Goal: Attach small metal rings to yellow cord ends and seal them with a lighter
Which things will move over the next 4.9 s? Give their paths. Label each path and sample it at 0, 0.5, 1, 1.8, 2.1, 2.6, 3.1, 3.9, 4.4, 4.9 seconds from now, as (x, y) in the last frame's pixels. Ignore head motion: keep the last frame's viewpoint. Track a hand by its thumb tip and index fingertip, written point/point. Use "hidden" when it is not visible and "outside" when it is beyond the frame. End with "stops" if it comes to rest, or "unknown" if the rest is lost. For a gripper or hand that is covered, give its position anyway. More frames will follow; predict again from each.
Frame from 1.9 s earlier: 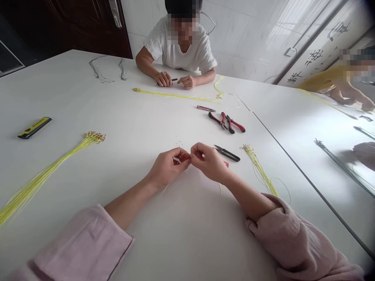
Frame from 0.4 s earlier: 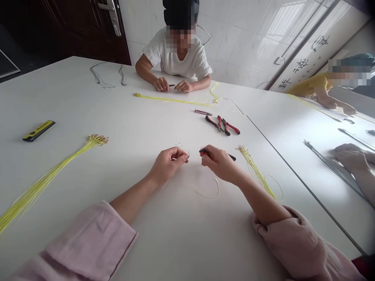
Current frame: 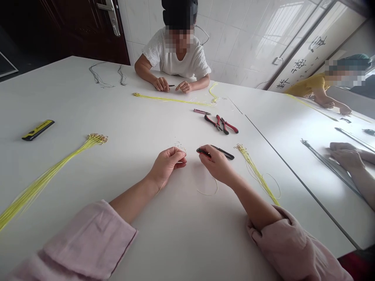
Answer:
red and black lighter: (204, 152) (211, 160) (205, 160) (205, 160) (205, 160) (205, 160) (205, 160) (205, 160) (210, 160) (196, 149)
yellow cord with metal ring: (199, 190) (197, 187) (198, 188) (198, 188) (198, 189) (198, 188) (199, 188) (198, 189) (198, 189) (183, 152)
left hand: (187, 153)/(183, 160) (193, 160)/(188, 166) (196, 165)/(191, 170) (200, 165)/(198, 168) (199, 166)/(196, 170) (200, 166)/(198, 170) (200, 168)/(198, 173) (195, 166)/(190, 171) (192, 158)/(189, 165) (185, 150)/(185, 156)
right hand: (203, 155)/(200, 155) (207, 160)/(202, 158) (200, 166)/(201, 169) (202, 167)/(204, 172) (204, 164)/(205, 169) (202, 167)/(203, 172) (201, 165)/(203, 169) (207, 153)/(203, 152) (206, 162)/(204, 160) (198, 139)/(193, 149)

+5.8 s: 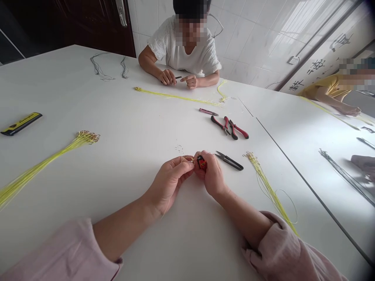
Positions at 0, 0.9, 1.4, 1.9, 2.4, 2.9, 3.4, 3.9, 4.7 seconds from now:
red and black lighter: (202, 164) (204, 167) (203, 167) (203, 167) (203, 168) (203, 167) (202, 167) (202, 154) hidden
yellow cord with metal ring: (187, 160) (194, 163) (193, 164) (193, 164) (193, 163) (193, 163) (193, 163) (190, 162) (197, 203)
left hand: (194, 163)/(193, 172) (198, 169)/(193, 177) (199, 169)/(193, 177) (199, 169)/(192, 178) (197, 169)/(190, 178) (196, 169)/(190, 178) (196, 169)/(190, 178) (190, 164)/(182, 173) (188, 165)/(183, 170)
right hand: (202, 151)/(204, 168) (204, 155)/(201, 171) (203, 157)/(202, 172) (203, 157)/(201, 172) (203, 156)/(202, 172) (202, 155)/(201, 172) (202, 155)/(201, 172) (201, 150)/(203, 156) (191, 160)/(190, 165)

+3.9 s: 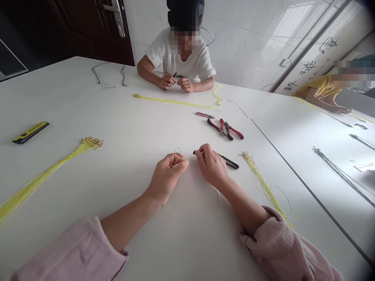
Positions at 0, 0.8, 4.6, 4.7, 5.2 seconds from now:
red and black lighter: (198, 154) hidden (200, 166) stops
yellow cord with metal ring: (187, 162) (195, 199) hidden hidden hidden
left hand: (188, 163)/(180, 171) (186, 165)/(181, 169) (121, 187)/(127, 194) (150, 155)/(160, 164) (143, 148)/(154, 157)
right hand: (198, 151)/(200, 156) (188, 159)/(188, 164) (224, 95)/(221, 97) (261, 116)/(256, 118) (244, 153)/(243, 153)

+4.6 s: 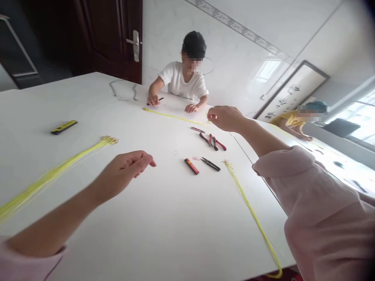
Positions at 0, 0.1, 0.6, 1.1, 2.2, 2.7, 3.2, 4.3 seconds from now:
yellow cord with metal ring: hidden hidden hidden hidden hidden (192, 134) (169, 186) (161, 199)
left hand: (148, 161)/(147, 169) (162, 148)/(166, 157) (154, 146)/(160, 153) (155, 146)/(162, 155) (156, 147)/(161, 155) (155, 145)/(159, 150) (178, 159)/(179, 163) (173, 159)/(172, 163)
right hand: (210, 118)/(209, 119) (234, 133)/(232, 134) (226, 161)/(225, 161) (220, 160)/(223, 160) unknown

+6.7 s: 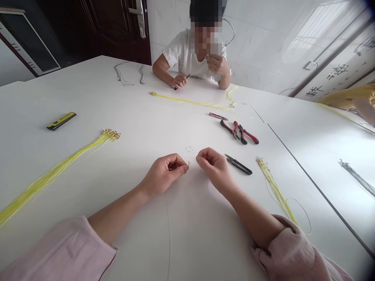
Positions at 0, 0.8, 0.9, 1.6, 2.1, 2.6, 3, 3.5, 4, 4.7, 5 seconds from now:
black thread snips: (238, 165) (238, 165) (238, 163) (236, 155) (201, 183) (197, 186) stops
yellow cord with metal ring: (169, 222) (169, 223) (169, 223) (169, 229) (169, 246) (168, 268) (170, 269) (169, 271) (170, 272) stops
left hand: (189, 167)/(185, 172) (190, 166)/(185, 171) (189, 165)/(185, 171) (189, 164)/(188, 167) (193, 170)/(189, 176) (193, 172)/(188, 178) stops
right hand: (199, 159)/(199, 163) (209, 148)/(209, 152) (219, 146)/(220, 150) (238, 152)/(236, 156) (206, 170)/(194, 178) (199, 173)/(192, 183) (199, 174)/(194, 186) stops

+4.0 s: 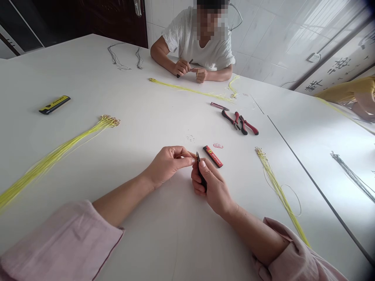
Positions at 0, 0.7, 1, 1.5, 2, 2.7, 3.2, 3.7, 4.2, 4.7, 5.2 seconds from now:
black thread snips: (201, 171) (202, 172) (202, 172) (202, 172) (201, 172) (201, 171) (209, 160) (210, 161) (207, 170) (202, 172) (203, 173)
yellow cord with metal ring: (177, 246) (177, 247) (178, 247) (178, 245) (178, 240) (178, 238) (178, 231) (178, 233) (179, 236) (179, 239) (179, 241)
left hand: (197, 159)/(192, 163) (196, 160)/(191, 164) (196, 160)/(191, 164) (195, 160)/(191, 163) (195, 161)/(190, 164) (196, 160)/(191, 164) (201, 162)/(198, 166) (200, 166)/(195, 169) (197, 157)/(193, 162) (198, 161)/(196, 164) (198, 162)/(196, 164)
right hand: (201, 159)/(198, 173) (202, 160)/(198, 174) (202, 161)/(198, 174) (200, 162)/(199, 175) (200, 162)/(199, 175) (200, 161)/(197, 174) (201, 159)/(201, 166) (199, 161)/(202, 168) (209, 156)/(197, 167) (203, 159)/(198, 175) (203, 159)/(198, 175)

